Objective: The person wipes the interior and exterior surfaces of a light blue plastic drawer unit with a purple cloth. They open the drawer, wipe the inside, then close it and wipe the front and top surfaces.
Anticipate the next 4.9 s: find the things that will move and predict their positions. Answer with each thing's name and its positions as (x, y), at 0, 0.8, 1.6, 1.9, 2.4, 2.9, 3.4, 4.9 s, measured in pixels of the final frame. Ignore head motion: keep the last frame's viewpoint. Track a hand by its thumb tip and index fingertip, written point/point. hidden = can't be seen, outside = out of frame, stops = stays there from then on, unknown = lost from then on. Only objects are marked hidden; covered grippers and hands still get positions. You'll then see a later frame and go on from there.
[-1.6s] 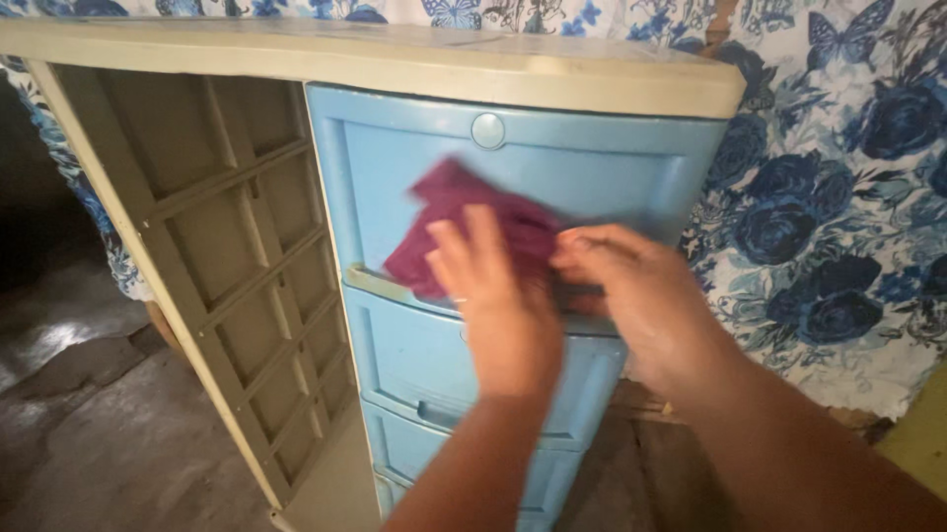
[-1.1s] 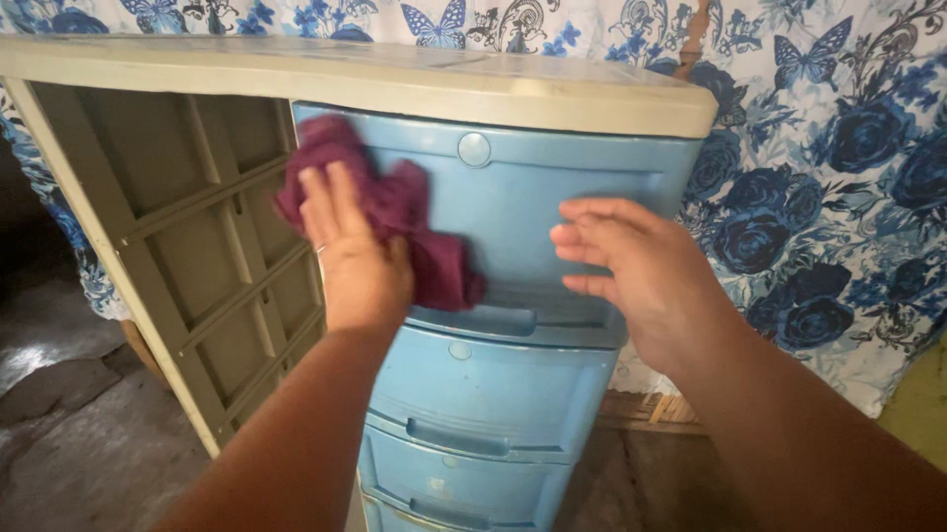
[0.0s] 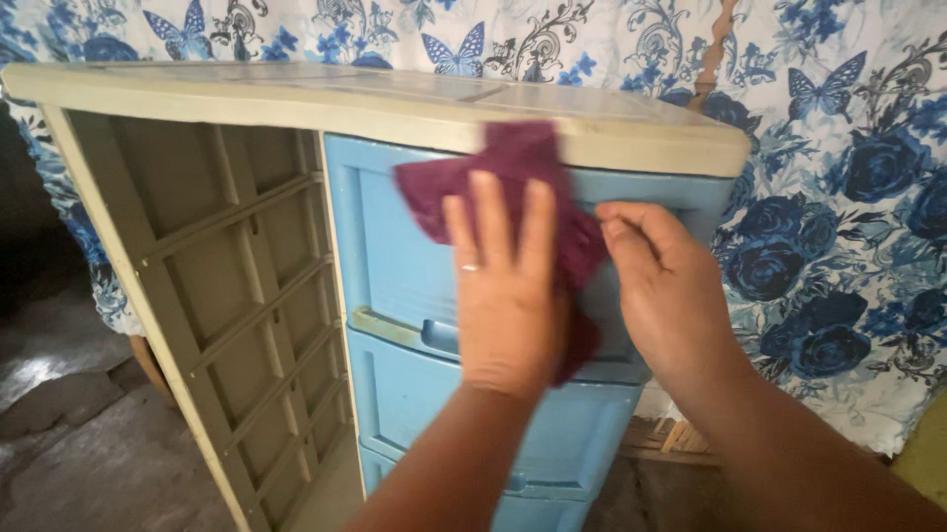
purple cloth: (511, 222) (394, 212) (575, 217) (611, 107) (457, 126) (609, 111) (571, 130) (431, 109)
left hand: (546, 282)/(534, 189) (426, 251)/(365, 158) (482, 177)/(576, 188) (493, 175)/(453, 126) (524, 209)/(392, 112) (538, 150)/(432, 83) (528, 94)/(484, 51) (386, 135)/(269, 142)
right hand: (616, 225)/(607, 216) (631, 246)/(607, 241) (547, 239)/(565, 154) (588, 146)/(614, 45) (432, 140)/(449, 74) (600, 87)/(575, 97) (547, 100)/(545, 118) (432, 139)/(372, 85)

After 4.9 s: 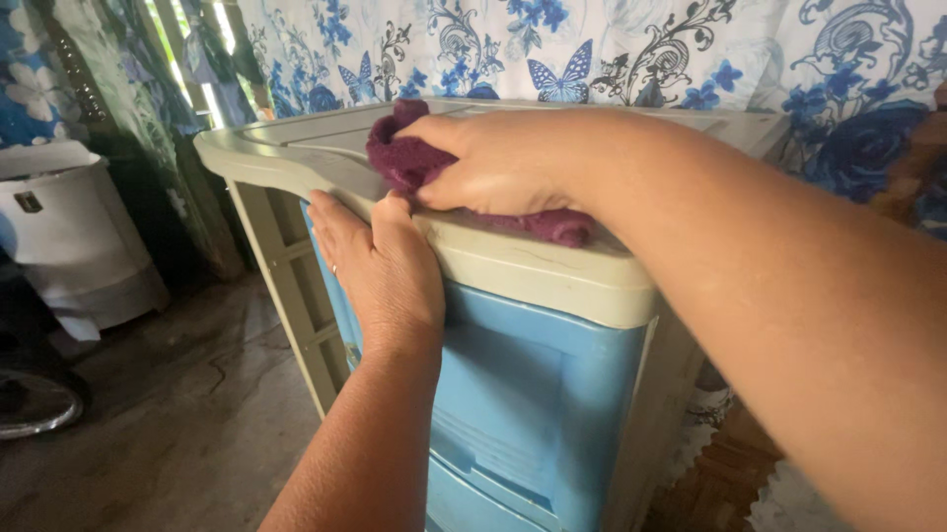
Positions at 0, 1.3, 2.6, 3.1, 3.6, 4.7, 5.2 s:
purple cloth: (444, 170) (484, 148) (398, 118) (568, 150) (419, 124) (344, 178) (363, 292)
left hand: (389, 196)/(311, 193) (517, 167)/(496, 152) (386, 129)/(402, 106) (571, 166)/(597, 158) (403, 136)/(406, 100) (423, 206)/(344, 197) (427, 292)/(367, 284)
right hand: (424, 204)/(397, 145) (543, 54)/(524, 99) (525, 82)/(515, 122) (575, 17)/(553, 54) (571, 49)/(548, 74) (475, 112)/(493, 123) (446, 163)/(480, 159)

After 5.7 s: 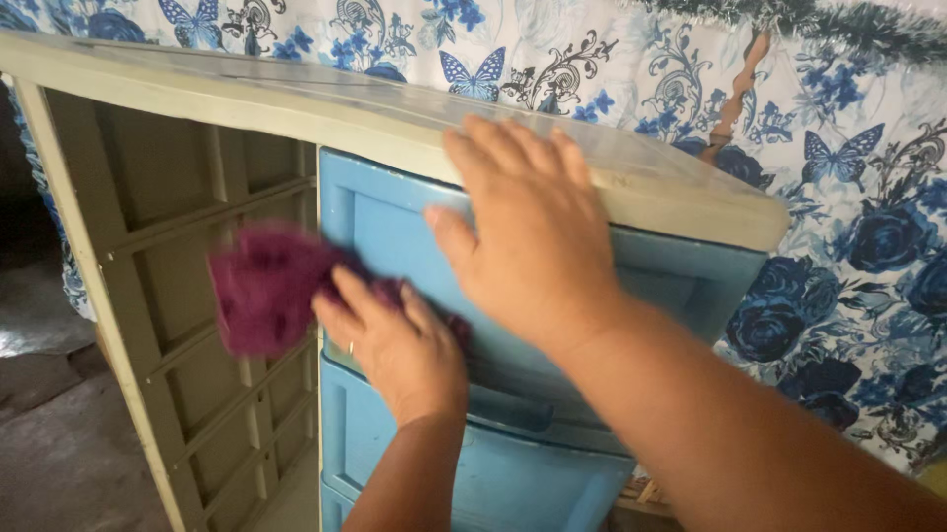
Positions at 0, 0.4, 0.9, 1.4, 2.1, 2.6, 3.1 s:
purple cloth: (303, 291) (295, 234) (321, 351) (348, 321) (340, 225) (392, 398) (336, 332)
left hand: (408, 285)/(334, 267) (419, 256)/(354, 222) (388, 327)/(343, 298) (408, 292)/(327, 267) (402, 240)/(318, 192) (421, 384)/(345, 390) (351, 330)/(284, 336)
right hand: (434, 210)/(453, 137) (438, 284)/(413, 236) (436, 309)/(404, 240) (421, 311)/(391, 236) (424, 317)/(409, 240) (451, 367)/(431, 305) (453, 370)/(433, 307)

